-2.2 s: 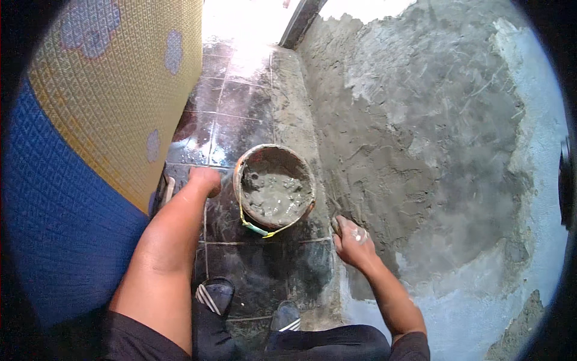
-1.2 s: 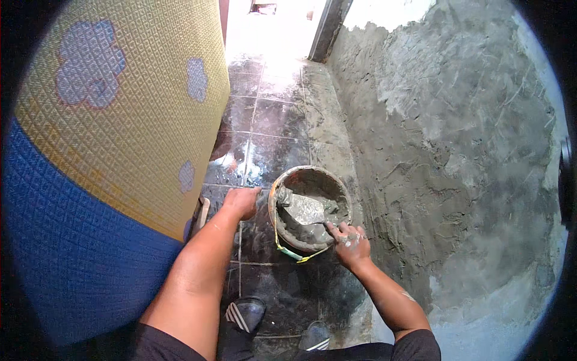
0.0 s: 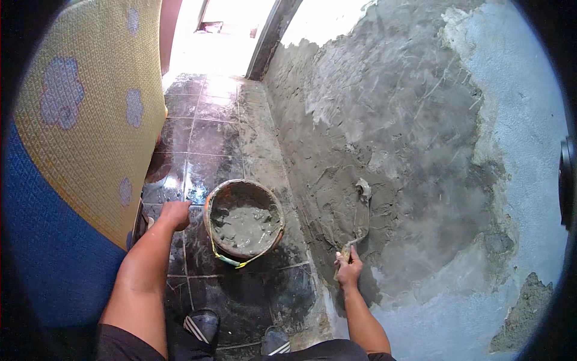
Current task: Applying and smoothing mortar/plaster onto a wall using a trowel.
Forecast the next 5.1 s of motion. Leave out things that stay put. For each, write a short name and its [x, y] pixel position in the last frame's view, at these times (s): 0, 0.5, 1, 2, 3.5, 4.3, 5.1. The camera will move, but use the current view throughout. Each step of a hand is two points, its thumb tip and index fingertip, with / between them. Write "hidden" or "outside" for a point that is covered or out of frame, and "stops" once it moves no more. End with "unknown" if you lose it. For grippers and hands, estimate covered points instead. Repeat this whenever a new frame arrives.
pointed trowel with wooden handle: [357, 231] [353, 240] [361, 215] [336, 241] [347, 243] [338, 227] [348, 213]
left hand: [184, 215]/[187, 208] [186, 216]/[190, 208] [190, 216]/[193, 208] [187, 215]/[190, 208] [191, 215]/[193, 208] [197, 213]/[199, 207] [195, 217]/[199, 208]
right hand: [338, 253]/[347, 244] [342, 265]/[341, 257] [349, 240]/[351, 236] [329, 254]/[333, 254] [342, 260]/[351, 254] [332, 245]/[341, 239] [343, 231]/[352, 228]

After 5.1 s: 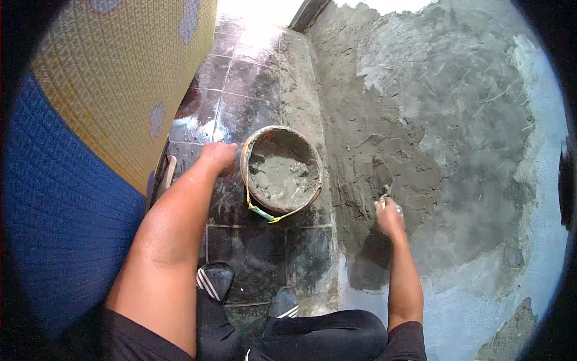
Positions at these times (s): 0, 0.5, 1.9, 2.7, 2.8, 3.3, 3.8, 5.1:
pointed trowel with wooden handle: [384, 185] [386, 164] [293, 175] [361, 191] [363, 183] [369, 193] [361, 178] [403, 188]
left hand: [225, 161]/[229, 151] [222, 162]/[226, 155] [205, 163]/[210, 153] [211, 162]/[213, 157] [211, 162]/[212, 157] [212, 162]/[213, 157] [211, 163]/[215, 155] [213, 159]/[216, 152]
right hand: [377, 202]/[383, 201] [379, 196]/[388, 183] [305, 206]/[303, 187] [350, 211]/[361, 204] [354, 203]/[365, 196] [359, 209]/[358, 207] [352, 193]/[355, 190] [391, 205]/[400, 201]

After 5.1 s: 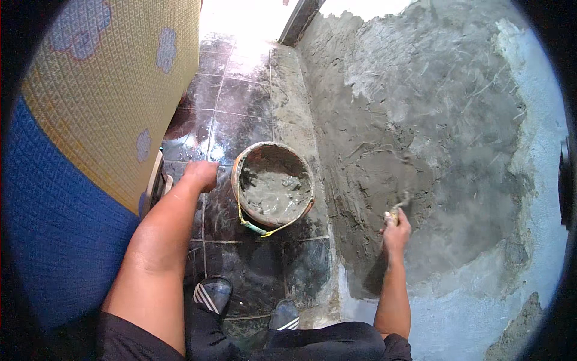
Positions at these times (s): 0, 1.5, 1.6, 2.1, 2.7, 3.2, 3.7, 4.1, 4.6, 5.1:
pointed trowel with wooden handle: [400, 195] [351, 245] [351, 232] [380, 209] [466, 173] [396, 181] [437, 157] [386, 203] [352, 207] [335, 211]
left hand: [210, 176]/[213, 170] [214, 178]/[217, 172] [215, 177]/[219, 171] [216, 178]/[218, 174] [224, 177]/[225, 172] [224, 180]/[226, 173] [224, 180]/[228, 173] [215, 182]/[216, 179] [207, 186]/[209, 180] [199, 189]/[203, 182]
right hand: [389, 213]/[397, 208] [346, 268]/[353, 259] [345, 254]/[353, 246] [377, 231]/[381, 226] [447, 204]/[456, 197] [393, 203]/[399, 198] [424, 187]/[433, 182] [375, 226]/[385, 219] [348, 226]/[353, 224] [334, 224]/[340, 220]

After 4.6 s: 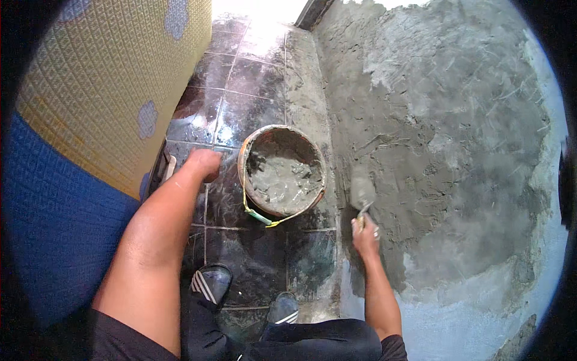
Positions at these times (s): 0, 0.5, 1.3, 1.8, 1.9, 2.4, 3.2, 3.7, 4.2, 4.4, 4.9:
pointed trowel with wooden handle: [362, 200] [344, 203] [377, 199] [344, 219] [361, 197] [305, 182] [297, 182] [305, 184] [366, 215] [370, 213] [374, 180]
right hand: [356, 220]/[362, 218] [341, 216]/[348, 212] [365, 221]/[375, 216] [344, 237]/[349, 235] [355, 226]/[362, 218] [329, 192]/[324, 182] [319, 197]/[312, 185] [316, 218]/[319, 202] [350, 239]/[365, 230] [353, 238]/[367, 229] [360, 201]/[372, 193]

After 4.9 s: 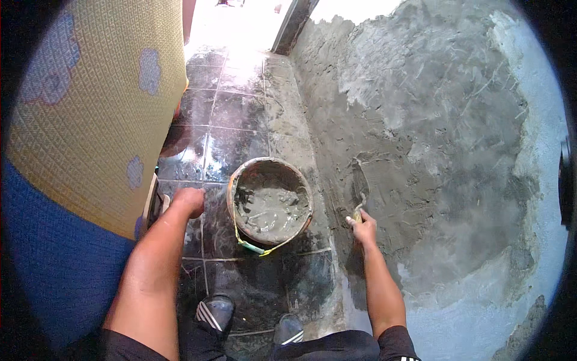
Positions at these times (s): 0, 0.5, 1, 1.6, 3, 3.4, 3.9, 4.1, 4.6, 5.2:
pointed trowel with wooden handle: [361, 197] [367, 208] [361, 203] [347, 196] [405, 159] [373, 169] [350, 200] [340, 212] [353, 189] [350, 218]
left hand: [199, 200]/[200, 197] [200, 203]/[202, 198] [203, 201]/[205, 197] [200, 202]/[202, 197] [209, 203]/[212, 195] [209, 202]/[211, 197] [195, 210]/[197, 203] [198, 207]/[201, 201] stops
right hand: [349, 219]/[361, 209] [352, 230]/[355, 226] [349, 228]/[355, 224] [341, 213]/[349, 210] [401, 176]/[404, 178] [365, 183]/[367, 187] [341, 207]/[348, 206] [331, 224]/[337, 225] [341, 206]/[345, 208] [357, 226]/[360, 218]

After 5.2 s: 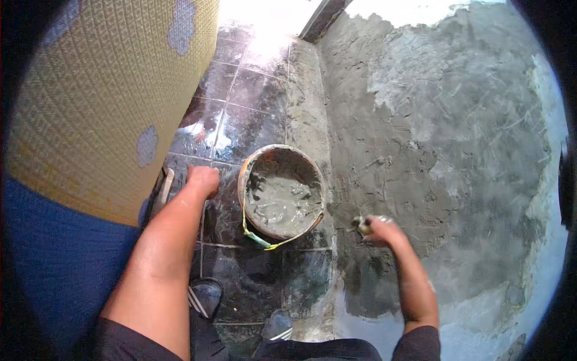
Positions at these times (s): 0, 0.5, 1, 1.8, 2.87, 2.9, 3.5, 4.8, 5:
pointed trowel with wooden handle: [355, 221] [389, 171] [393, 145] [379, 165] [374, 131] [374, 128] [360, 157] [294, 202] [291, 203]
left hand: [208, 185]/[208, 180] [216, 173]/[216, 170] [226, 171]/[227, 162] [226, 172]/[226, 164] [228, 171]/[228, 164] [227, 171]/[227, 164] [227, 170]/[227, 163] [221, 181]/[219, 171] [222, 181]/[221, 171]
right hand: [361, 231]/[365, 223] [408, 157]/[410, 161] [395, 141]/[398, 137] [391, 153]/[393, 153] [385, 133]/[387, 134] [385, 130]/[387, 130] [368, 148]/[372, 148] [316, 218]/[311, 207] [312, 218]/[306, 206]

